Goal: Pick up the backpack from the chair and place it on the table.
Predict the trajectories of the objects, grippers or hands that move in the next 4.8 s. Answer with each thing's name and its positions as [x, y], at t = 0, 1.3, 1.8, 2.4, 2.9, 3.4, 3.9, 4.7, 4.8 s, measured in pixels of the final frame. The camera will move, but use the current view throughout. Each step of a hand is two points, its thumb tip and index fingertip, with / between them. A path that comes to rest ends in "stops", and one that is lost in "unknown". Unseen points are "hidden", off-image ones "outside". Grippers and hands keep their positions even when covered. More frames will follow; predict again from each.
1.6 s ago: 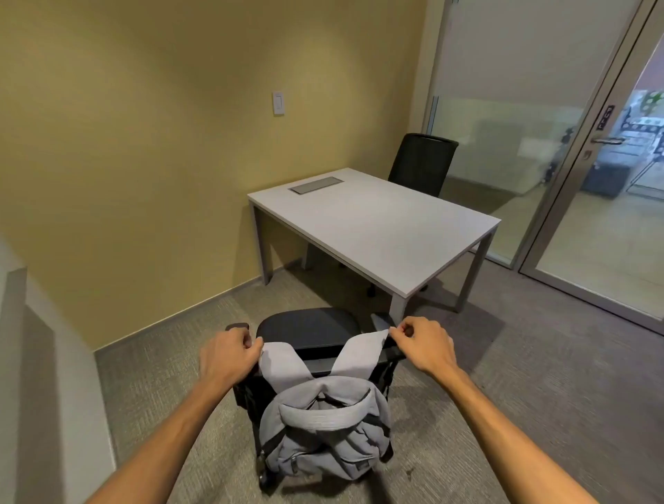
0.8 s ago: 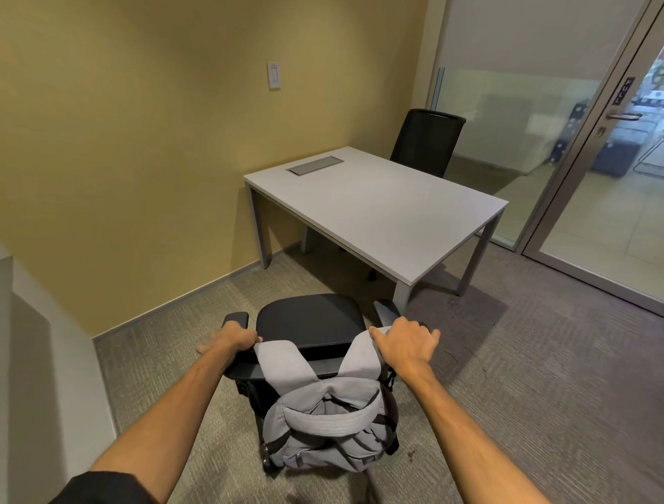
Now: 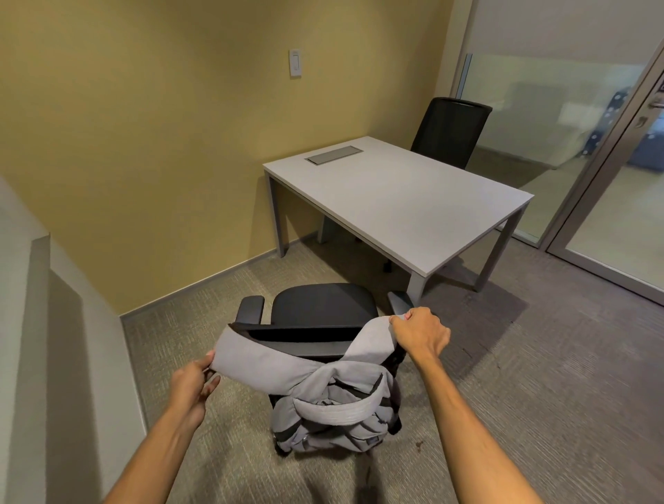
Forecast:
gray backpack: [332, 403] [433, 401] [499, 374] [505, 353] [446, 284] [424, 216] [353, 187] [267, 145] [263, 146]
left hand: [211, 358]/[215, 356] [353, 409]/[313, 369] [413, 352]/[411, 353] [398, 279]/[437, 281] [371, 154]/[371, 157] [318, 129]/[334, 132] [293, 181]/[286, 177] [224, 128]/[222, 130] [224, 129]/[221, 131]
right hand: [398, 321]/[402, 329] [497, 253]/[505, 259] [644, 121]/outside [643, 166]/[572, 188] [518, 264]/[525, 225] [506, 143]/[507, 145] [401, 120]/[405, 127] [294, 149]/[306, 146] [292, 146]/[304, 147]

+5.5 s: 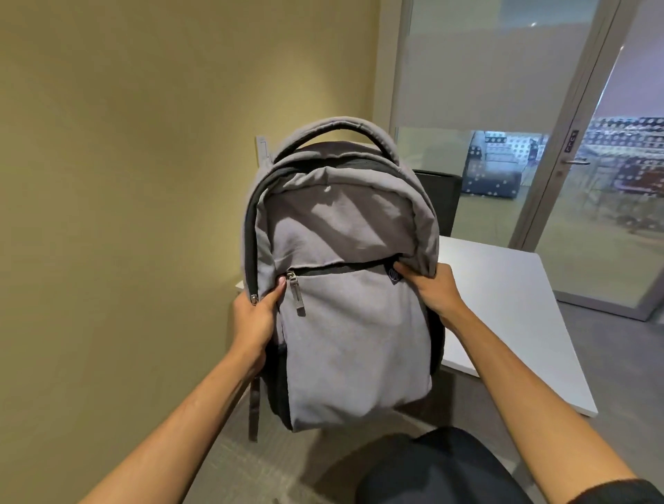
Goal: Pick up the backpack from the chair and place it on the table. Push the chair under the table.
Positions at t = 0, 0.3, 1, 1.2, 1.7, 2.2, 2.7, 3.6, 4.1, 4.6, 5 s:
gray backpack: [344, 286] [326, 264] [286, 232] [278, 228] [278, 225] [272, 224] [269, 220] [282, 237] stops
black office chair with armrests: [441, 478] [441, 478] [441, 478] [441, 478] [441, 478] [441, 478] [441, 478] [441, 478] [441, 478] [441, 478] outside
left hand: [283, 278]/[279, 272] [275, 257]/[272, 254] [255, 235]/[257, 240] [254, 234]/[257, 243] [263, 227]/[264, 239] [259, 231]/[260, 243] [258, 248]/[250, 250] [334, 296]/[335, 301] [439, 385]/[436, 395] outside outside
right hand: [394, 262]/[400, 264] [372, 243]/[380, 249] [307, 207]/[321, 213] [298, 209]/[310, 216] [297, 214]/[303, 218] [287, 213]/[297, 216] [295, 209]/[301, 208] [407, 288]/[412, 292] [554, 402]/[566, 413] outside outside

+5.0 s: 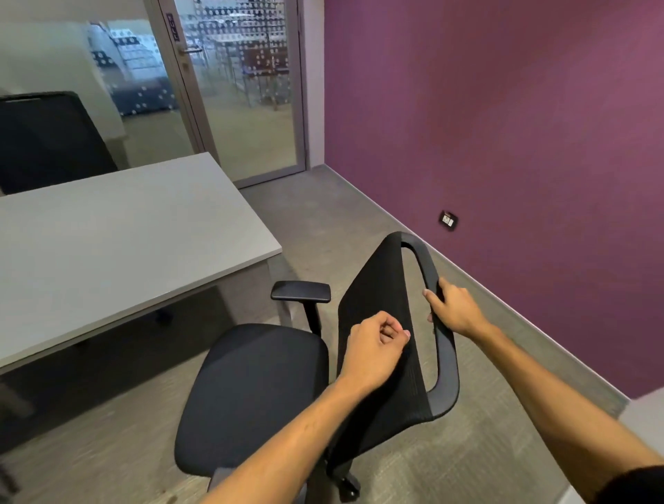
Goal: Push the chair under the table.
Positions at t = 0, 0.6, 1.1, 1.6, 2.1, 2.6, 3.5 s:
black office chair with armrests: [322, 385] [283, 403] [218, 404] [189, 387] [168, 380] [150, 361] [153, 346]
left hand: [408, 336]/[408, 338] [373, 387]/[355, 350] [261, 428]/[261, 390] [122, 448]/[116, 439] [11, 433]/[27, 418] outside/[6, 350] outside/[9, 337]
right hand: [424, 292]/[434, 295] [379, 309]/[385, 324] [312, 328]/[296, 324] [220, 373]/[229, 363] [143, 368]/[146, 366] [102, 330]/[106, 328] [106, 309]/[108, 307]

